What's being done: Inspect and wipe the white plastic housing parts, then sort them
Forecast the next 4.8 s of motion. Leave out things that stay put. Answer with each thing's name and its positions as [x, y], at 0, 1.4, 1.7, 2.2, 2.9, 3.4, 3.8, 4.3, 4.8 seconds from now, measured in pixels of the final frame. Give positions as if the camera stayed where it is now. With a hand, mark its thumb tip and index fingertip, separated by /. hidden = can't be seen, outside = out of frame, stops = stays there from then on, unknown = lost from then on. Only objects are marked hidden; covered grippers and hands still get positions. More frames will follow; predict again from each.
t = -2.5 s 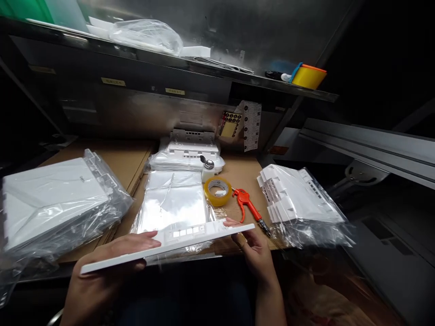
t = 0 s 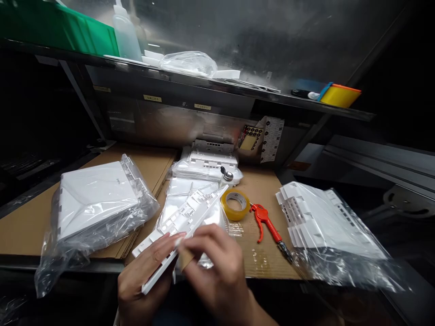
white plastic housing panel: [182, 230] [204, 225] [197, 224] [193, 226] [168, 228] [165, 234] [176, 241] [191, 252] [197, 258]
small white wipe: [179, 243] [237, 230] [220, 255] [232, 243] [246, 229] [243, 225] [244, 205] [243, 203] [202, 203]
left hand: [172, 258]/[181, 243] [185, 242]/[170, 213] [154, 217]/[179, 206] [166, 213]/[182, 198] [113, 218]/[139, 197] [112, 224]/[133, 210] unknown
right hand: [188, 246]/[183, 241] [242, 232]/[235, 229] [228, 257]/[222, 254] [174, 290]/[165, 283] [252, 234]/[249, 228] [249, 230]/[244, 225] [252, 211]/[247, 204] [249, 210]/[245, 203] [211, 213]/[202, 204]

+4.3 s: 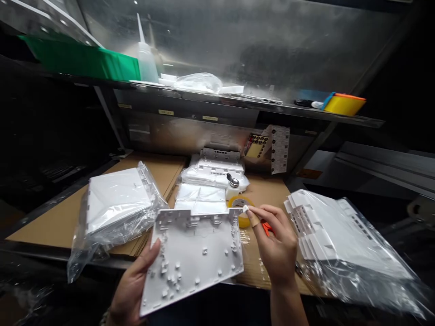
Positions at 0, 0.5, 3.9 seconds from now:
white plastic housing panel: [196, 255] [201, 259] [222, 315]
small white wipe: [245, 209] [206, 206] hidden
left hand: [160, 247]/[168, 224] [195, 239]/[184, 215] [195, 287]/[202, 287]
right hand: [251, 216]/[247, 209] [213, 216]/[205, 207] [286, 296]/[260, 288]

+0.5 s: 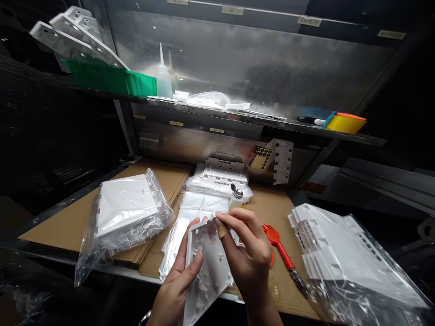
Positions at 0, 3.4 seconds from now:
white plastic housing panel: [206, 269] outside
left hand: [201, 248]/[191, 223] [199, 298]/[205, 299]
right hand: [221, 226]/[214, 216] [291, 315]/[264, 305]

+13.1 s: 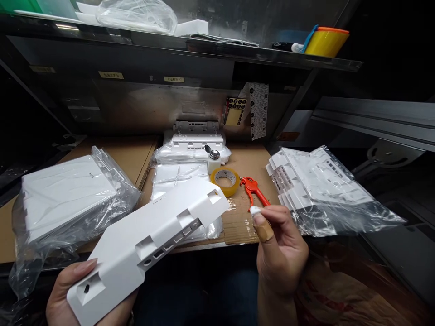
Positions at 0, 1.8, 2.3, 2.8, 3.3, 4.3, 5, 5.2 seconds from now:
white plastic housing panel: [146, 246] hidden [165, 227] [177, 232] [182, 229] [176, 234] [201, 229] [188, 213]
small white wipe: [256, 211] [122, 275] [250, 205] [245, 206] [240, 207] [261, 205] [264, 220] [253, 198]
right hand: [256, 217]/[258, 215] [140, 279]/[129, 278] [250, 203]/[247, 200] [239, 206]/[234, 201] [241, 207]/[236, 202] [260, 207]/[261, 203] [267, 212]/[258, 211] [252, 203]/[253, 198]

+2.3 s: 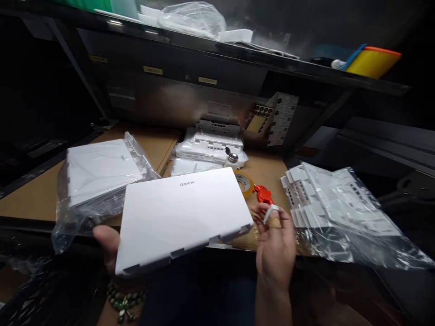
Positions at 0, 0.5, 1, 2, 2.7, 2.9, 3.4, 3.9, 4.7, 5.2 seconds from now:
white plastic housing panel: [184, 217] [195, 224] [198, 223] [201, 226] [219, 226] [206, 208] [195, 204] [190, 204] [167, 213] [176, 226]
small white wipe: [271, 213] [263, 213] [257, 213] [282, 215] [285, 230] [272, 207] [238, 222] [184, 246] [244, 217] [256, 188]
left hand: [100, 220]/[139, 201] [96, 231]/[147, 205] [127, 224]/[156, 209] [190, 238]/[189, 228] [173, 205]/[194, 196] [174, 201]/[191, 192] [168, 193]/[183, 179] [158, 194]/[169, 180] [127, 200]/[150, 202] unknown
right hand: [273, 211]/[268, 208] [257, 212]/[250, 206] [260, 213]/[252, 208] [282, 217]/[281, 213] [290, 224]/[279, 221] [271, 211]/[272, 207] [177, 261]/[167, 255] [197, 249]/[189, 244] [254, 220]/[250, 212] [261, 196]/[260, 189]

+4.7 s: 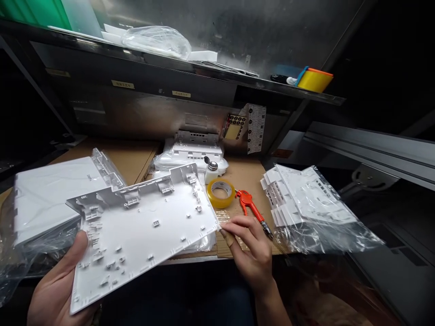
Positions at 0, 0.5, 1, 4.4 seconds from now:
white plastic housing panel: [143, 234] [154, 246] [164, 258] hidden
small white wipe: [220, 226] [228, 197] [226, 199] hidden
right hand: [230, 227]/[225, 221] [233, 203]/[230, 197] [233, 204]/[229, 199] unknown

